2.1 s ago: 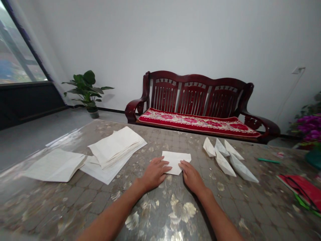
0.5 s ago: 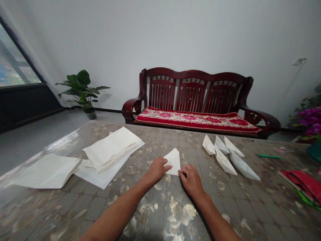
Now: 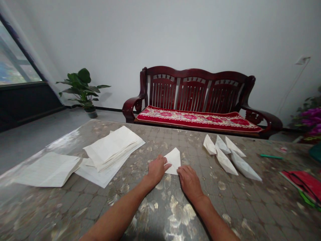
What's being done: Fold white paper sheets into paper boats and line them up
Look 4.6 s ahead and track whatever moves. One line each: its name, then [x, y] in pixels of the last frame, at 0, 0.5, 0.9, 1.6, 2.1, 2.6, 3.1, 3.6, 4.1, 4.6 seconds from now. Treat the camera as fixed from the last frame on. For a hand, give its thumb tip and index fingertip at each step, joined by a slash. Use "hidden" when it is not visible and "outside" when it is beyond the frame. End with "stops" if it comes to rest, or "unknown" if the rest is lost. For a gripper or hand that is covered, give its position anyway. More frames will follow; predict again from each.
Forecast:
left hand: [169, 164]/[165, 166] [166, 161]/[165, 158] [177, 181]/[177, 168] [170, 173]/[178, 173] [168, 173]/[173, 168] [170, 174]/[172, 167] [169, 174]/[170, 169] [169, 171]/[170, 161] [167, 166]/[168, 159] [163, 159]/[162, 147]
right hand: [180, 172]/[177, 174] [180, 174]/[174, 170] [180, 172]/[174, 171] [180, 160]/[176, 157] [182, 166]/[181, 165] [179, 161]/[178, 157] [177, 164]/[172, 162] [177, 169]/[172, 164] [183, 174]/[180, 167] [183, 166]/[182, 160]

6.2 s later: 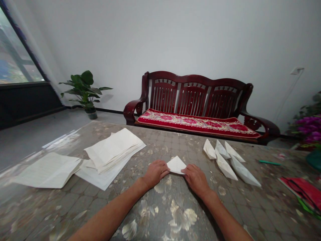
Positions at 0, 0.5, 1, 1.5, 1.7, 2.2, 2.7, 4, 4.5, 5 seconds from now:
left hand: [170, 171]/[169, 173] [164, 164]/[160, 167] [164, 164]/[163, 159] [173, 179]/[177, 170] [174, 181]/[178, 169] [166, 173]/[167, 163] [172, 169]/[170, 159] [173, 173]/[175, 165] [172, 168]/[174, 161] [175, 174]/[178, 172]
right hand: [185, 172]/[182, 173] [188, 168]/[189, 170] [188, 169]/[190, 167] [186, 170]/[181, 163] [176, 177]/[176, 165] [182, 174]/[184, 163] [185, 171]/[184, 162] [190, 179]/[182, 171] [186, 174]/[181, 171] [190, 174]/[184, 162]

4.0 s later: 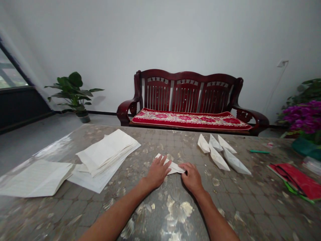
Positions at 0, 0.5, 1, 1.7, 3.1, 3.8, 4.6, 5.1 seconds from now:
folded white paper sheet: [172, 167] [171, 167] [172, 161] [169, 153] [170, 152] [169, 152] [170, 155] [170, 156]
left hand: [169, 169]/[171, 162] [167, 165]/[169, 158] [171, 170]/[174, 168] [167, 160]/[172, 161] [173, 160]/[171, 160] [169, 159]/[173, 156] [169, 153]/[170, 147] [172, 163]/[174, 156]
right hand: [185, 174]/[177, 167] [181, 169]/[177, 166] [185, 169]/[179, 158] [178, 166]/[177, 167] [180, 161]/[179, 156] [176, 164]/[175, 164] [175, 165]/[174, 168] [176, 163]/[177, 168]

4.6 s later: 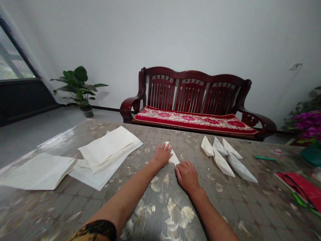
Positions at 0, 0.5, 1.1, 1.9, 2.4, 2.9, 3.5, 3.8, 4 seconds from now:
folded white paper sheet: [173, 156] [172, 157] [165, 158] [171, 154] [175, 155] stops
left hand: [171, 154]/[172, 148] [174, 164]/[176, 157] [174, 163]/[173, 160] [165, 164]/[172, 163] [165, 167]/[172, 164] [165, 166]/[170, 161] [164, 164]/[166, 163] [165, 162]/[166, 161] [165, 162]/[166, 160]
right hand: [177, 167]/[176, 169] [178, 165]/[179, 170] [179, 162]/[179, 165] [173, 167]/[172, 170] [169, 170]/[170, 173] [169, 166]/[171, 169] [169, 163]/[170, 163] stops

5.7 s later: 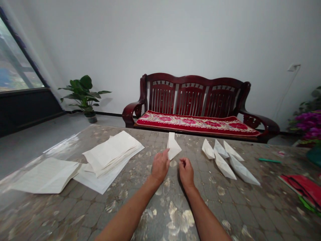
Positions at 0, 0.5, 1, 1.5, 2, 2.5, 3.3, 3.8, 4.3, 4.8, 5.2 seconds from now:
folded white paper sheet: [173, 147] [182, 159] [174, 164] [174, 167] [175, 169] [174, 171] [176, 170] [175, 166] [174, 157] [171, 163] [171, 162]
left hand: [167, 160]/[169, 150] [168, 166]/[175, 161] [178, 182]/[178, 181] [178, 181]/[178, 183] [174, 181]/[174, 178] [175, 185]/[173, 168] [176, 176]/[175, 159] [173, 165]/[173, 162] [168, 155]/[170, 155] [168, 167]/[168, 166] [172, 172]/[174, 171]
right hand: [181, 162]/[179, 160] [186, 161]/[186, 161] [182, 166]/[181, 161] [180, 163]/[180, 156] [179, 162]/[178, 156] [179, 160]/[178, 156] [182, 159]/[180, 155] [179, 162]/[180, 153] [184, 164]/[182, 155] [179, 174]/[176, 167] [182, 169]/[179, 164]

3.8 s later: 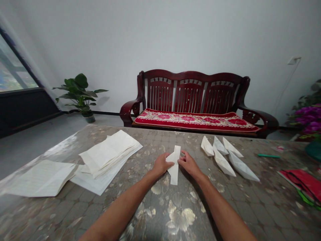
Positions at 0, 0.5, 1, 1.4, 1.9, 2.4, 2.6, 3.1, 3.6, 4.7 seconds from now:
folded white paper sheet: [174, 164] [173, 155] [170, 162] [169, 160] [168, 160] [168, 159] [168, 159] [167, 159] [167, 158] [168, 161]
left hand: [172, 164]/[171, 160] [166, 154]/[169, 153] [167, 166]/[167, 164] [171, 170]/[173, 169] [170, 171]/[174, 169] [172, 172]/[173, 172] [175, 173]/[175, 172] [175, 169]/[174, 170] [174, 167]/[174, 168] [165, 164]/[166, 164]
right hand: [178, 161]/[179, 151] [183, 162]/[180, 153] [178, 172]/[174, 166] [181, 167]/[178, 162] [186, 172]/[178, 171] [179, 173]/[178, 174] [179, 170]/[179, 173] [181, 171]/[179, 170] [182, 168]/[180, 162] [178, 167]/[180, 171]

